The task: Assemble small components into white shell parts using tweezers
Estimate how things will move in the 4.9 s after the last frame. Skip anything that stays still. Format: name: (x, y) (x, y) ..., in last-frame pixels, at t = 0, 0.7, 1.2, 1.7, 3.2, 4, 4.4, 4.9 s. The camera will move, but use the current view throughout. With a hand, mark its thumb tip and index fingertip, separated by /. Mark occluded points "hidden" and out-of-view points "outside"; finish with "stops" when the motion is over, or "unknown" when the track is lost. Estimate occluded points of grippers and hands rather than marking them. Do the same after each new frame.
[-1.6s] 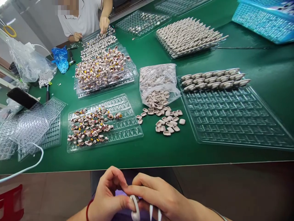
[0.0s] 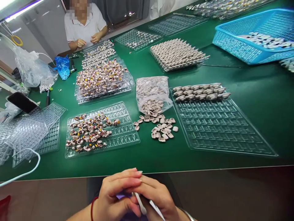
white earbud with closed shell: (141, 203) (131, 181) (150, 144) (175, 100) (179, 104) stops
white-tipped tweezers: (157, 210) (152, 185) (170, 149) (187, 98) (148, 163) (155, 181) (154, 187) (155, 188)
white earbud with exposed wiring: hidden hidden hidden hidden (126, 162) (126, 167) (126, 169) (127, 173)
left hand: (140, 208)/(140, 178) (129, 171)/(129, 179) (133, 165)/(133, 162) unknown
right hand: (136, 194)/(126, 196) (135, 179)/(126, 173) (154, 143)/(151, 141) (176, 98)/(178, 94) (132, 160)/(122, 160) (136, 167)/(128, 167) (137, 170)/(126, 171) (134, 173)/(125, 177)

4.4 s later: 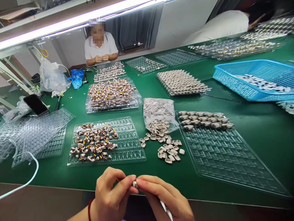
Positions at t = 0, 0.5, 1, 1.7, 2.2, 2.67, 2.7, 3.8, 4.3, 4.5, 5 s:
white-tipped tweezers: (166, 209) (167, 210) (166, 188) (155, 194) (154, 200) (156, 176) (156, 176) (158, 187) (149, 175) (146, 175) (144, 179)
white earbud with exposed wiring: (135, 184) (137, 188) (138, 179) (135, 177) (134, 175) (137, 180) (137, 180) (138, 180) (134, 177) (132, 177) (131, 180)
left hand: (130, 184)/(136, 178) (131, 187)/(141, 180) (136, 179)/(138, 178) (135, 182)/(134, 181) (133, 180)/(133, 178) (128, 178)/(138, 178) (128, 179)/(138, 178) (132, 182)/(142, 177) (131, 181)/(133, 178) (129, 182)/(132, 180) (131, 185)/(131, 183)
right hand: (146, 188)/(137, 186) (143, 191)/(136, 192) (146, 177)/(141, 177) (141, 179)/(136, 179) (142, 181)/(136, 178) (136, 179)/(138, 181) (136, 180)/(138, 182) (135, 182)/(139, 184) (130, 177)/(136, 183) (130, 175)/(134, 183) (135, 177)/(138, 187)

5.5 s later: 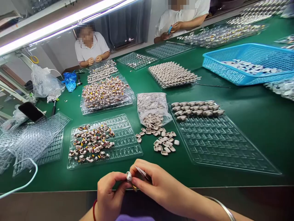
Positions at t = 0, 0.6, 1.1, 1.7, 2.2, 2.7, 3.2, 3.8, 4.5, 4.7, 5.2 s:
white-tipped tweezers: (144, 174) (142, 174) (141, 172) (143, 170) (141, 171) (141, 170) (141, 167) (143, 174) (141, 170) (142, 170) (136, 170)
white earbud with exposed wiring: (129, 177) (131, 178) (130, 178) (131, 177) (130, 176) (131, 176) (129, 173) (129, 176) (131, 175) (129, 177) (124, 171)
left hand: (128, 182)/(130, 181) (128, 182)/(132, 183) (128, 182)/(132, 181) (128, 181)/(131, 179) (128, 182)/(130, 180) (127, 179)/(131, 179) (128, 179)/(130, 178) (128, 181)/(129, 181) (138, 192)/(131, 176) (134, 182)/(131, 176) (122, 172)/(126, 172)
right hand: (132, 178)/(134, 184) (134, 181)/(138, 184) (133, 179)/(137, 182) (128, 179)/(135, 180) (129, 176)/(135, 181) (131, 176)/(135, 179) (129, 176)/(132, 178) (132, 177)/(132, 183) (133, 180)/(130, 175) (132, 178)/(131, 176) (141, 174)/(126, 163)

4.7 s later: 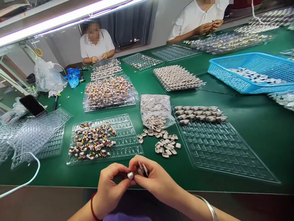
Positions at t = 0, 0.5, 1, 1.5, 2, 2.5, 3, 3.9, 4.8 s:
white-tipped tweezers: (143, 170) (137, 170) (142, 175) (148, 176) (149, 176) (149, 178) (148, 187) (145, 204) (160, 210)
white earbud with exposed wiring: (130, 176) (125, 170) (127, 170) (126, 170) (126, 170) (126, 170) (126, 170) (135, 189) (142, 196)
left hand: (135, 181)/(132, 175) (122, 170)/(127, 171) (123, 170)/(128, 170) (123, 169)/(128, 170) (123, 170)/(128, 170) (123, 170)/(128, 170) (122, 169)/(126, 170) (132, 187)/(128, 176) (139, 196)/(136, 190)
right hand: (134, 177)/(132, 175) (142, 174)/(128, 162) (142, 173)/(131, 168) (139, 178)/(129, 168) (138, 177)/(129, 169) (137, 179)/(129, 170) (140, 179)/(129, 168) (140, 184)/(130, 190) (149, 192)/(142, 200)

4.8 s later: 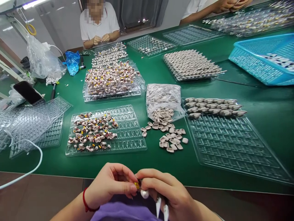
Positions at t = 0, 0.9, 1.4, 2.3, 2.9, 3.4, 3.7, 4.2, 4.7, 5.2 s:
white-tipped tweezers: (162, 206) (161, 210) (163, 209) (167, 207) (164, 208) (148, 177) (150, 176) (139, 178) stops
white earbud with exposed wiring: (142, 191) (142, 193) (142, 195) (143, 196) (140, 193) (135, 182) (127, 173) stops
left hand: (140, 192)/(137, 184) (144, 195)/(130, 179) (146, 199)/(130, 181) (144, 196)/(134, 184) (139, 192)/(134, 180) (129, 182)/(135, 181) (130, 177)/(125, 174) stops
right hand: (150, 187)/(143, 195) (149, 191)/(139, 192) (148, 189)/(141, 193) (147, 189)/(142, 194) (146, 190)/(136, 191) (144, 183)/(142, 176) (150, 180)/(139, 170) (147, 183)/(136, 171) stops

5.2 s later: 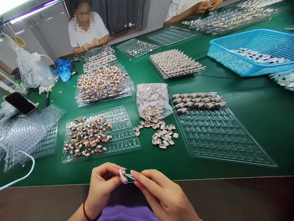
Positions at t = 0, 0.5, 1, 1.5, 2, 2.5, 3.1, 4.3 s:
white-tipped tweezers: (133, 178) (151, 151) (142, 133) (153, 168) (155, 178) (153, 182) (151, 180) (151, 178)
white earbud with exposed wiring: (123, 177) (119, 172) (119, 171) (123, 175) (125, 177) (128, 176) (129, 175) (130, 175)
small white shell cap: (137, 133) (137, 133) (137, 149) (136, 172) (131, 177) (131, 177) (128, 178) (128, 179)
left hand: (126, 179)/(120, 177) (122, 174)/(117, 172) (121, 173)/(117, 171) (126, 177)/(121, 174) (128, 181)/(123, 176) (129, 182)/(124, 174) (129, 181)/(124, 175) (130, 183)/(127, 179)
right hand: (143, 183)/(130, 173) (142, 153)/(137, 147) (140, 134)/(135, 134) (134, 171)/(136, 173) (132, 178)/(130, 177) (133, 176)/(129, 178) (131, 176)/(128, 180) (131, 178)/(128, 182)

